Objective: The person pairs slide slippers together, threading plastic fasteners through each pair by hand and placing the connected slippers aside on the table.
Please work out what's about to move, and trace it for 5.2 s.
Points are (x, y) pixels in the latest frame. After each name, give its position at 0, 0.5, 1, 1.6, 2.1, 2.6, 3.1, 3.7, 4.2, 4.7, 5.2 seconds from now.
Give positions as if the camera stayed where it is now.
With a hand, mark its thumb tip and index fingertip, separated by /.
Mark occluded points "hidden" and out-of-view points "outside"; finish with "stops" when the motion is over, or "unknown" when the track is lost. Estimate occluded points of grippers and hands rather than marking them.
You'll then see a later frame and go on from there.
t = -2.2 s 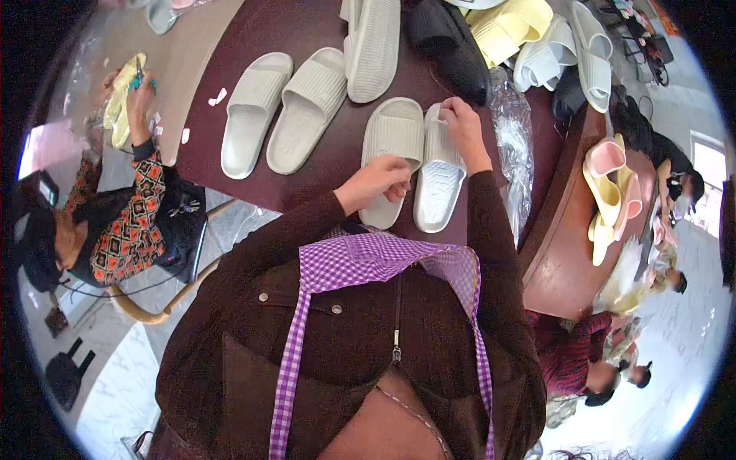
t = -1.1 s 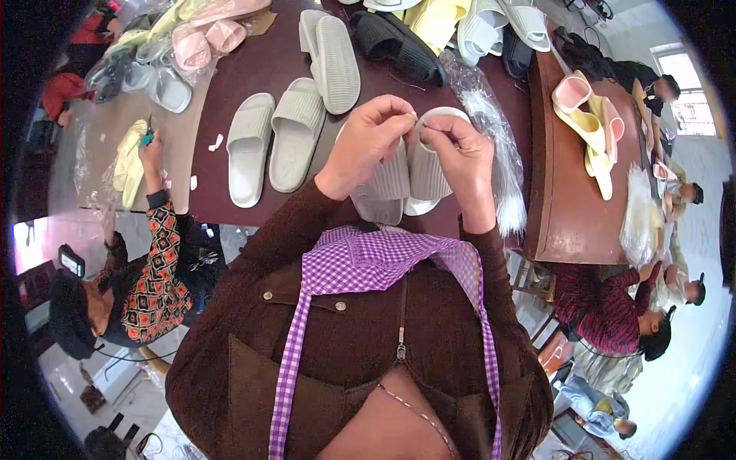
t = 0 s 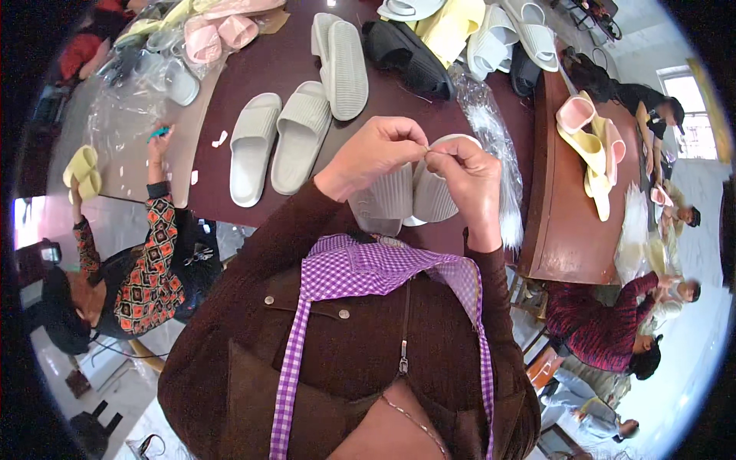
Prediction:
light gray slide slipper: (383, 193) (367, 188) (363, 174) (608, 196) (605, 230) stops
light gray slide slipper: (435, 190) (414, 172) (409, 158) (636, 190) (619, 201) stops
light gray slide slipper: (347, 69) (347, 69) (347, 69) (347, 69) (350, 73) (433, 160) (434, 165) (413, 126) (366, 138) (365, 163) (362, 155)
light gray slide slipper: (322, 44) (322, 44) (322, 44) (322, 44) (324, 40) (428, 144) (407, 206) (426, 196) (466, 223) (428, 173) (410, 173)
left hand: (421, 151)/(423, 153) (404, 135)/(403, 120) (344, 200)/(346, 192) (325, 91)/(325, 88) (347, 68)/(339, 67) (398, 191)/(402, 157) (426, 162)/(420, 145) (397, 124)/(396, 117) (350, 132)/(342, 116) (346, 185)/(338, 165) (380, 169)/(369, 163)
right hand: (435, 159)/(433, 155) (448, 171)/(451, 163) (387, 173)/(395, 168) (634, 215)/(645, 218) (450, 214)/(455, 206) (443, 182)/(448, 173) (408, 234)/(413, 226) (441, 223)/(450, 213) (506, 200)/(505, 187) (431, 183)/(434, 177) (394, 185)/(395, 171)

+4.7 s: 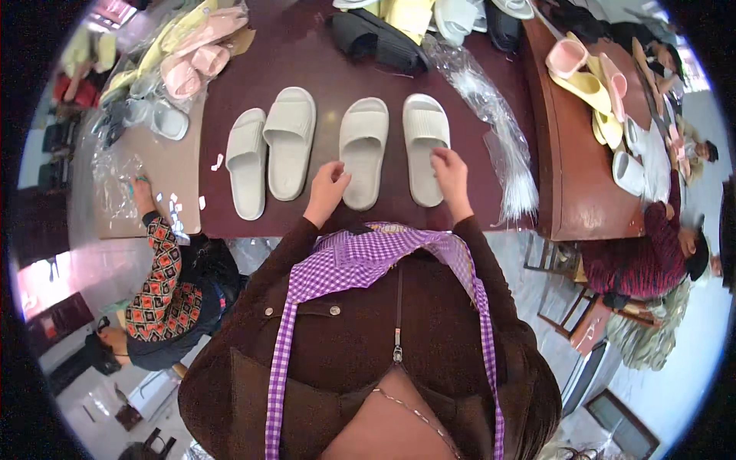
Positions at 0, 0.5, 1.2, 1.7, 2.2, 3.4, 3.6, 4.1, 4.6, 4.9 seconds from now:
light gray slide slipper: (362, 152) (362, 145) (340, 130) (346, 132) (347, 140) (339, 143) stops
light gray slide slipper: (427, 147) (413, 151) (397, 136) (391, 138) stops
clear bag of plastic fasteners: (492, 117) (492, 117) (486, 107) (498, 120) (505, 121) (497, 119) (497, 119) (497, 119) (476, 103) (484, 135)
left hand: (349, 178)/(338, 160) (380, 155)/(369, 151) (343, 130)/(348, 128) (334, 136)/(335, 140) (359, 153)/(355, 150) (372, 177)/(371, 168) (381, 178)/(381, 169) (450, 185)/(453, 164) (497, 158)/(518, 136) (479, 139)/(496, 127)
right hand: (434, 157)/(436, 150) (395, 167)/(394, 153) (515, 149)/(516, 141) (514, 146)/(518, 138) (502, 141)/(505, 133) (538, 135)/(535, 130) (553, 134)/(550, 129) (543, 146)/(540, 140) (528, 160)/(525, 153) (568, 185)/(569, 180)

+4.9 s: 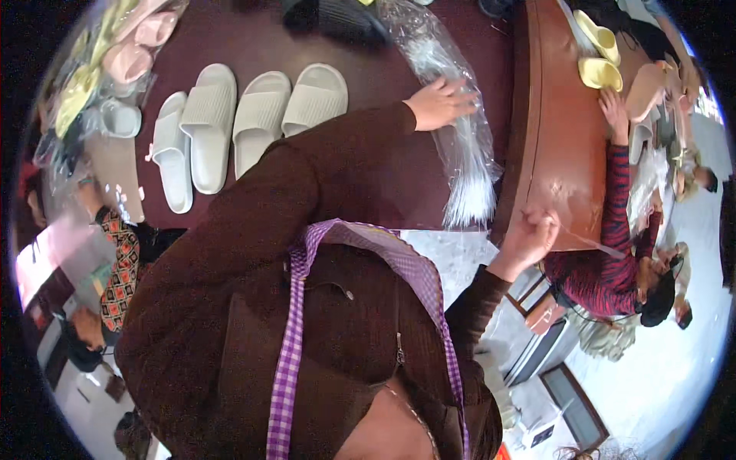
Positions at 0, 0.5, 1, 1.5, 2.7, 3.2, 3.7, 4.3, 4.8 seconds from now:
light gray slide slipper: (313, 107) (313, 107) (313, 107) (313, 107) (313, 107) (325, 119) (323, 124) (317, 126) (317, 136)
clear bag of plastic fasteners: (458, 115) (468, 96) stops
thin clear plastic fastener: (575, 236) (483, 185) (340, 184) (285, 200) (288, 215) (317, 137) (339, 120) (317, 97) (281, 101)
left hand: (450, 120)/(474, 109) (394, 170)/(400, 154) (294, 203)/(310, 200) (261, 190)/(273, 191) (269, 199)/(279, 199) (297, 134)/(305, 137) (295, 132)/(301, 136) (286, 137)/(292, 142) (282, 135)/(290, 139)
right hand: (543, 217)/(546, 210) (501, 181)/(502, 170) (337, 180)/(333, 172) (293, 199)/(290, 195) (297, 203)/(297, 208) (326, 125)/(331, 126) (369, 101)/(381, 109) (336, 57)/(344, 57) (286, 74)/(286, 75)

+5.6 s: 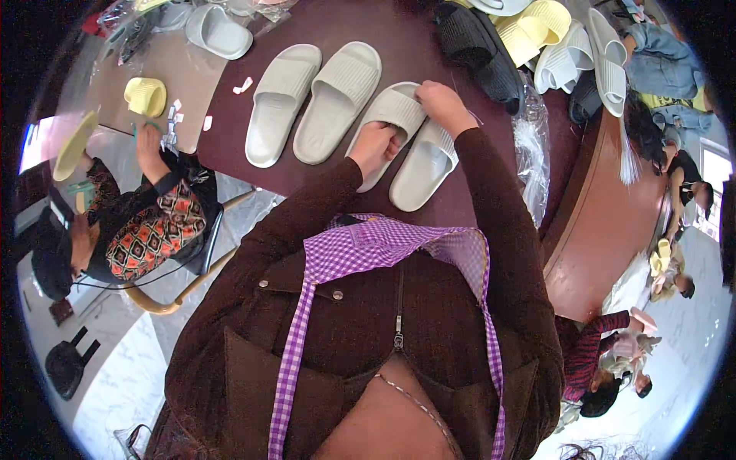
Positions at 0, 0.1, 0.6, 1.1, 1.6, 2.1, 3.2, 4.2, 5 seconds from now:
light gray slide slipper: (386, 124) (385, 124) (395, 134) (383, 145) (382, 171) (385, 179) (387, 165) (377, 171) (375, 169)
light gray slide slipper: (427, 161) (427, 161) (430, 158) (427, 158) (426, 184) (426, 194) (426, 186) (415, 188) (413, 186)
thin clear plastic fastener: (413, 103) (413, 103) (432, 96) (445, 103) (445, 116) (442, 130) (437, 124) (422, 127) (418, 129)
left hand: (395, 130)/(397, 135) (394, 130)/(398, 134) (406, 103)/(407, 95) (432, 100)/(433, 104) (437, 118)/(440, 120) (436, 128)/(439, 129) (426, 123)/(424, 130) (415, 123)/(407, 130) (411, 123)/(409, 133)
right hand: (424, 97)/(421, 97) (425, 95)/(424, 95) (447, 94)/(447, 92) (462, 101)/(458, 96) (452, 129)/(453, 119) (452, 141)/(452, 131) (447, 130)/(447, 124) (432, 132)/(433, 128) (429, 136)/(429, 132)

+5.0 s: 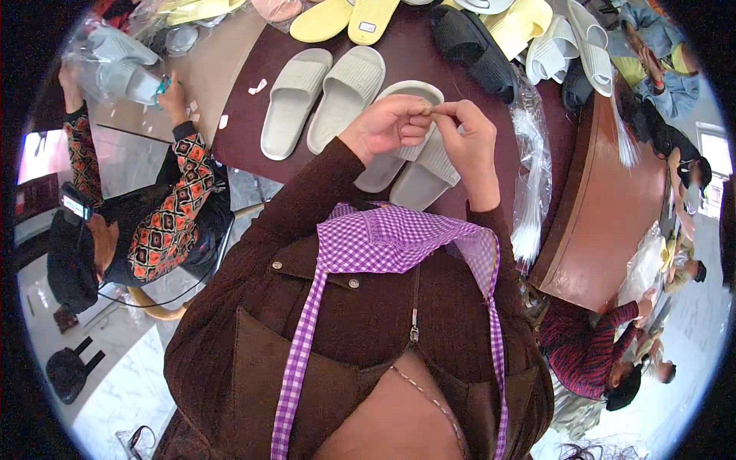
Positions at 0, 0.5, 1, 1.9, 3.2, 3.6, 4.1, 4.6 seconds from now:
light gray slide slipper: (391, 155) (392, 156) (391, 154) (636, 200) stops
light gray slide slipper: (428, 170) (426, 171) (426, 169) (641, 220) stops
light gray slide slipper: (294, 102) (294, 102) (294, 102) (294, 102) (377, 102) (391, 103) (395, 107) (395, 107)
left hand: (424, 104)/(423, 113) (423, 105)/(427, 115) (427, 110)/(421, 117) (402, 102)/(403, 95) (403, 104)/(391, 102) (415, 125)/(410, 115) (449, 164)/(448, 157) (492, 165)/(491, 167)
right hand: (442, 115)/(441, 111) (439, 116)/(438, 111) (441, 118)/(440, 113) (465, 118)/(465, 111) (610, 215)/(613, 213) (519, 174)/(523, 172) (513, 161)/(514, 164) (482, 175)/(483, 175)

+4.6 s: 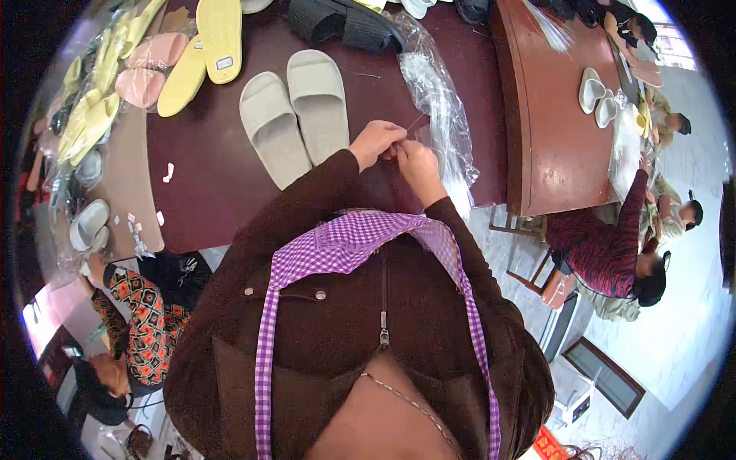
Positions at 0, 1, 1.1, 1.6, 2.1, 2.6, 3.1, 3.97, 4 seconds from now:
clear bag of plastic fasteners: (439, 106) (464, 91) (466, 86) (476, 86) (485, 81) stops
thin clear plastic fastener: (409, 129) (382, 153) (361, 154) (303, 162) (362, 134) (334, 184) (325, 123) (326, 94) (326, 94)
left hand: (402, 132)/(404, 134) (363, 151)/(360, 153) (345, 145)/(342, 148) (287, 143)/(286, 152) (308, 163)/(317, 164) (307, 190)/(313, 189) (300, 139)/(309, 137) (295, 125)/(304, 121) (295, 125)/(304, 121)
right hand: (399, 147)/(402, 146) (469, 88)/(472, 74) (472, 86)/(474, 72) (474, 84)/(480, 74) (366, 127)/(351, 135) (346, 167)/(347, 177) (325, 107)/(326, 110) (334, 55)/(343, 53) (334, 55)/(343, 53)

